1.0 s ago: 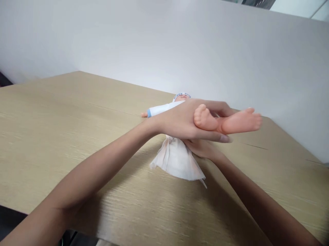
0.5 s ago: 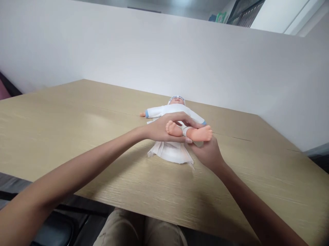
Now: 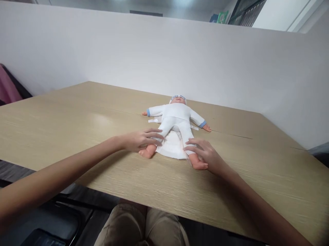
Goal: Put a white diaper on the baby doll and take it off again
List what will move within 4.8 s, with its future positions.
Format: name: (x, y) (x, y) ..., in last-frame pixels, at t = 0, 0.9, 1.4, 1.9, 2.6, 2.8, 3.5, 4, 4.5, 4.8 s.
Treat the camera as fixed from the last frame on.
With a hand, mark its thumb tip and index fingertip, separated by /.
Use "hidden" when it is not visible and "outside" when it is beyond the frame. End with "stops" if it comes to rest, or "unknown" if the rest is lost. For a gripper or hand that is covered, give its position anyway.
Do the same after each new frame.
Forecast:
baby doll in white outfit: (176, 120) (175, 130) stops
white diaper: (173, 142) (173, 136) (177, 119) (176, 131) (176, 134) (174, 134) (176, 135) (176, 140) stops
left hand: (147, 147)/(162, 147) (164, 138)/(163, 139) (172, 107)/(171, 107) (172, 118)/(167, 120) (170, 120)/(166, 125) (168, 115)/(168, 123) (164, 120)/(163, 118) (195, 136)/(191, 128) (196, 142)/(192, 129) (193, 142)/(195, 131)
right hand: (200, 154)/(185, 151) (187, 148)/(181, 145) (187, 110)/(186, 113) (186, 121)/(185, 125) (197, 124)/(198, 122) (187, 139)/(180, 129) (197, 147)/(190, 139) (199, 142)/(202, 143) (198, 142)/(203, 147) (202, 139)/(205, 146)

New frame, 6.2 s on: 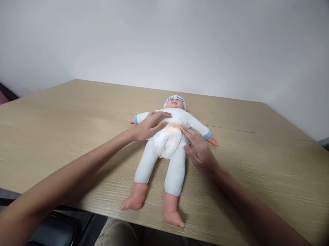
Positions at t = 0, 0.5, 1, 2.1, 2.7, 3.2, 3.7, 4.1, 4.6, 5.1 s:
left hand: (167, 122)/(172, 117) (144, 132)/(139, 132) (151, 122)/(144, 129) (152, 133)/(153, 131) (164, 151)/(156, 151) (162, 149)/(158, 149) (161, 148)/(156, 147) (161, 145)/(151, 135) (162, 144)/(162, 144) (158, 140)/(159, 142)
right hand: (184, 145)/(180, 128) (164, 130)/(163, 125) (153, 130)/(157, 125) (171, 125)/(163, 117) (172, 152)/(173, 153) (169, 158)/(169, 152) (168, 155)/(175, 150) (176, 149)/(182, 147) (173, 151)/(176, 151) (174, 150)/(176, 152)

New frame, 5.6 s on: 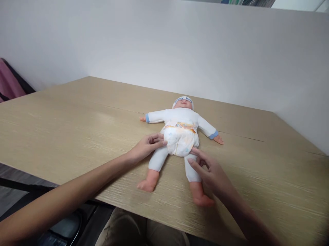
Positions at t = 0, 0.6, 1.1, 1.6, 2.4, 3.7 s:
baby doll in white outfit: (180, 131) (180, 131) (180, 130) outside outside outside
white diaper: (180, 139) (181, 139) (181, 139) (181, 139) (181, 139) outside
left hand: (169, 141)/(169, 139) (163, 120)/(159, 113) (165, 120)/(160, 117) (159, 211)/(139, 180) outside outside
right hand: (189, 157)/(187, 149) (204, 127)/(208, 118) (199, 126)/(201, 120) (220, 162)/(215, 146) outside/(168, 243) outside

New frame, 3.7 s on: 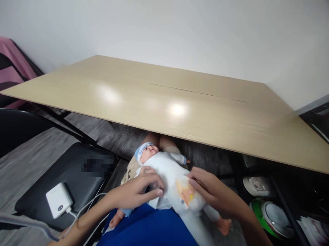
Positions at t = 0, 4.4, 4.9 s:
baby doll in white outfit: (172, 181) (165, 184) (164, 182)
left hand: (163, 191)/(163, 190) (200, 214)/(193, 190) (201, 215)/(192, 190)

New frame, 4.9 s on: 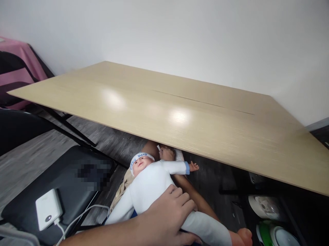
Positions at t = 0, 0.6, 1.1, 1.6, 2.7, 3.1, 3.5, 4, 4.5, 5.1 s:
baby doll in white outfit: (162, 200) (162, 206) (161, 206) (154, 209) (188, 157) (185, 130) (187, 110) (188, 98) (188, 97) (188, 93)
left hand: outside/(193, 213) outside/(195, 215) outside/(198, 218) (124, 202)/(125, 190) (158, 132)/(159, 128) (161, 112)/(155, 111) (168, 98)/(162, 95) (169, 91)/(164, 87) (164, 91)/(162, 87) (166, 103)/(164, 101)

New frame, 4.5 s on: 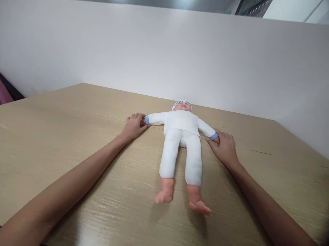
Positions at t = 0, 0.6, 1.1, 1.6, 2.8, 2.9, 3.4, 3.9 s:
left hand: (149, 124)/(146, 118) (129, 217)/(128, 199) outside outside outside outside outside (168, 184)/(199, 199)
right hand: (208, 137)/(213, 130) outside outside outside unknown

